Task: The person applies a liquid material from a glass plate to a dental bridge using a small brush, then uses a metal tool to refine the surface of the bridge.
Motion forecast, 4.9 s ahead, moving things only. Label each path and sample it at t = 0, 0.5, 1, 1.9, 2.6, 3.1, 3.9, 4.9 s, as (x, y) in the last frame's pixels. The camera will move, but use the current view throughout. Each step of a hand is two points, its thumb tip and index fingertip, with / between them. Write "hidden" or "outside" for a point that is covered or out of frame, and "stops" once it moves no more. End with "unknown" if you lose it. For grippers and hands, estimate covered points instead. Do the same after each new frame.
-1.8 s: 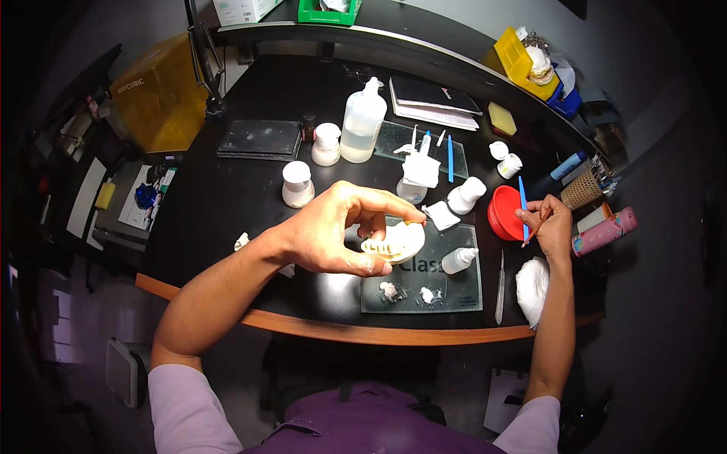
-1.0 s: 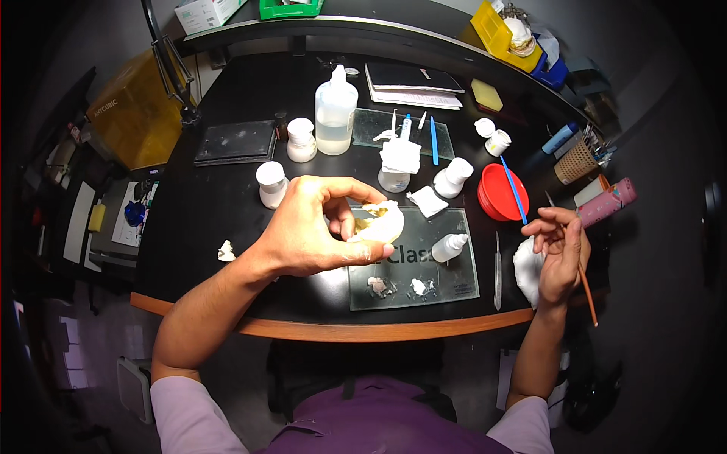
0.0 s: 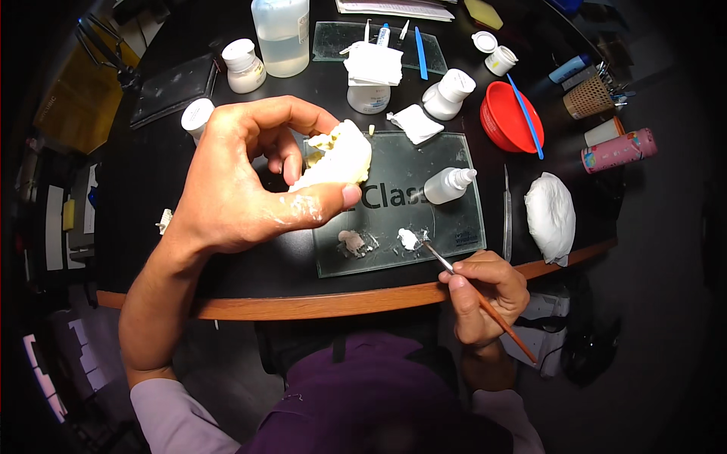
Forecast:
yellow dental arch model with bridge: (340, 158) (301, 117) (304, 116) (309, 126) (310, 170) (315, 183) (317, 189) (328, 206)
small brush with brown handle: (482, 302) (543, 194) (484, 170) (448, 306) (497, 239) (521, 248) (481, 304) (474, 299)
small folded white tissue: (416, 124) (416, 124) (413, 126) (412, 242) (478, 213) stops
left hand: (338, 199)/(333, 138) (313, 155)/(296, 100) (320, 157)/(298, 101) (302, 165)/(299, 93) (298, 211)/(339, 134) (287, 226)/(350, 144) (280, 238)/(334, 141) (283, 262)/(346, 153)
right hand: (455, 274)/(458, 268) (494, 156)/(498, 151) (441, 133)/(460, 133) (431, 260)/(441, 282) (440, 208)/(494, 204) (487, 177)/(516, 186) (447, 278)/(450, 269) (446, 277)/(447, 269)

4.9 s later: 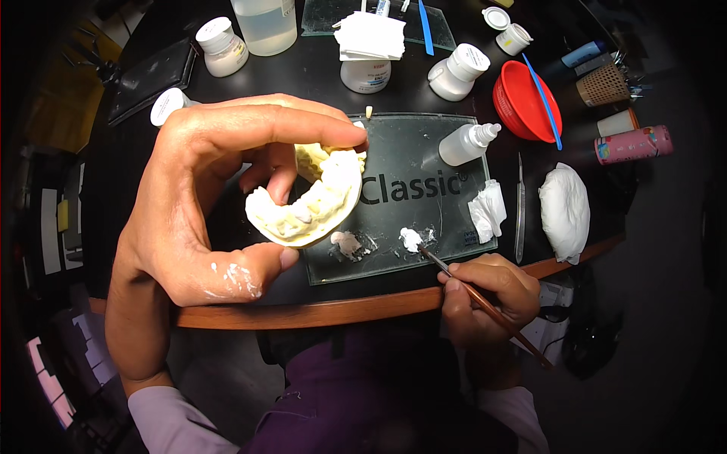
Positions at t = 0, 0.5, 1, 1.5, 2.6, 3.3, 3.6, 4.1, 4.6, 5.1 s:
yellow dental arch model with bridge: (314, 207) (325, 217) (331, 220) (340, 222) (276, 155) (286, 173) (299, 179) (310, 191) (315, 200) (325, 205)
small brush with brown handle: (484, 304) (504, 318) (455, 328) (442, 346) (509, 325) (506, 323) (498, 335) (456, 337) stops
left hand: (261, 277)/(336, 138) (289, 267)/(364, 161) (301, 268)/(376, 151) (310, 268)/(379, 154) (246, 228)/(300, 91) (258, 241)/(320, 102) (268, 242)/(336, 115) (279, 251)/(354, 132) (284, 257)/(358, 142) (296, 260)/(368, 147)
right hand: (453, 278)/(455, 270) (476, 302)/(479, 282) (397, 290)/(418, 263) (392, 297)/(402, 293) (481, 294)/(507, 274) (479, 291)/(512, 271) (468, 291)/(498, 275) (403, 290)/(434, 291) (398, 288)/(428, 289) (400, 288)/(434, 291)

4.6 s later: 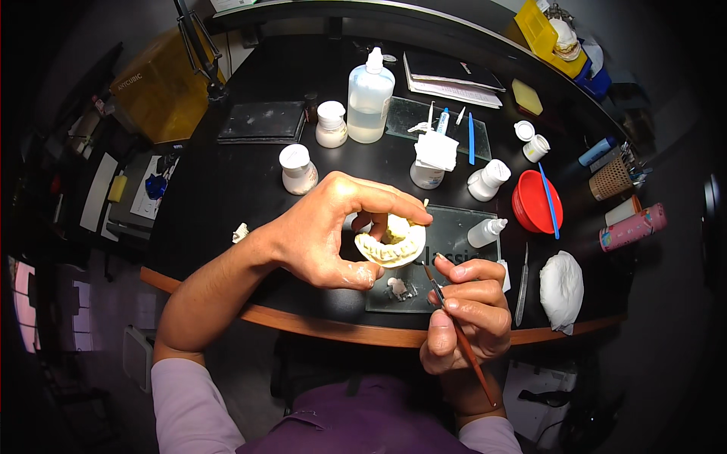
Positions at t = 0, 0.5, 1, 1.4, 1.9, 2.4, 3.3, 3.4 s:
small brush with brown handle: (461, 338) (463, 338) (578, 304) (522, 327) (523, 313) (555, 329) (543, 283) (542, 286)
metal scalpel: (523, 286) (523, 286) (523, 286) (523, 272) (523, 272) (520, 291) (521, 223) (519, 225)
right hand: (431, 307)/(449, 301) (432, 306)/(453, 302) (573, 255)/(575, 257) (522, 293)/(533, 298) (526, 287)/(531, 294) (527, 294)/(544, 306) (525, 214)/(534, 225) (531, 216)/(530, 218)

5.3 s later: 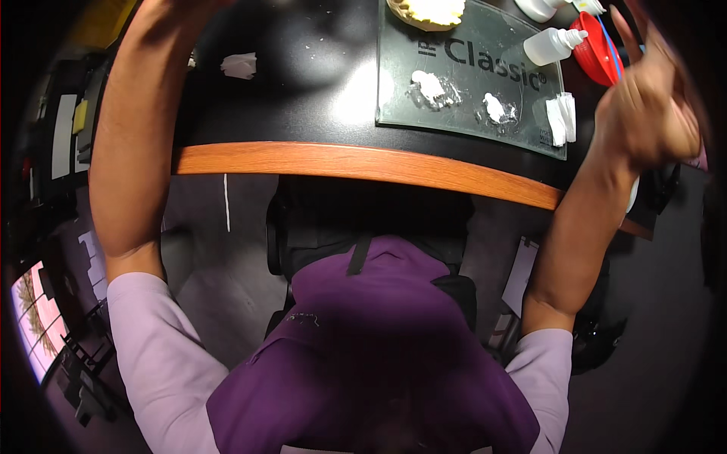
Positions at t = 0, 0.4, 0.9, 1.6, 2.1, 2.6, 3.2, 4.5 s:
yellow dental arch model with bridge: hidden hidden hidden outside outside (448, 3) outside outside
small brush with brown handle: hidden hidden hidden (593, 201) (583, 170) (657, 139) stops
metal scalpel: hidden (461, 276) (533, 244) (634, 184) (600, 132) (691, 241) (615, 85) (539, 114)
left hand: outside outside outside outside (398, 2)/outside (424, 38)/outside (420, 34)/outside (394, 32)/outside

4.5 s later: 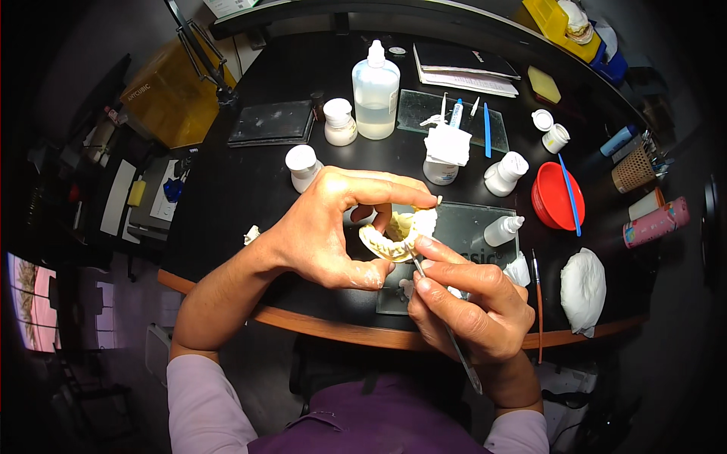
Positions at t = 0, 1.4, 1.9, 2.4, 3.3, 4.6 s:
metal scalpel: (445, 318) (447, 319) (448, 321) (450, 322) (453, 324) (467, 311)
left hand: (378, 270)/(430, 201) (376, 269)/(426, 199) (376, 269)/(426, 199) (376, 269)/(428, 198) (378, 268)/(427, 196) (393, 270)/(432, 206)

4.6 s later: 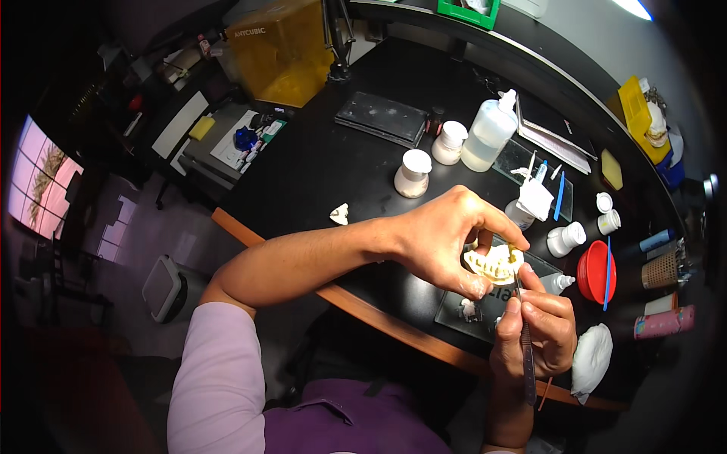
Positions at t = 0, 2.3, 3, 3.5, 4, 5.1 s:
metal scalpel: (526, 338) (519, 339) (518, 341) (517, 340) (495, 349) (518, 343)
right hand: (508, 301)/(526, 303) (496, 305)/(515, 307) (495, 309)/(514, 309) (492, 308)/(513, 306) (475, 323)/(489, 321) (494, 307)/(517, 310)

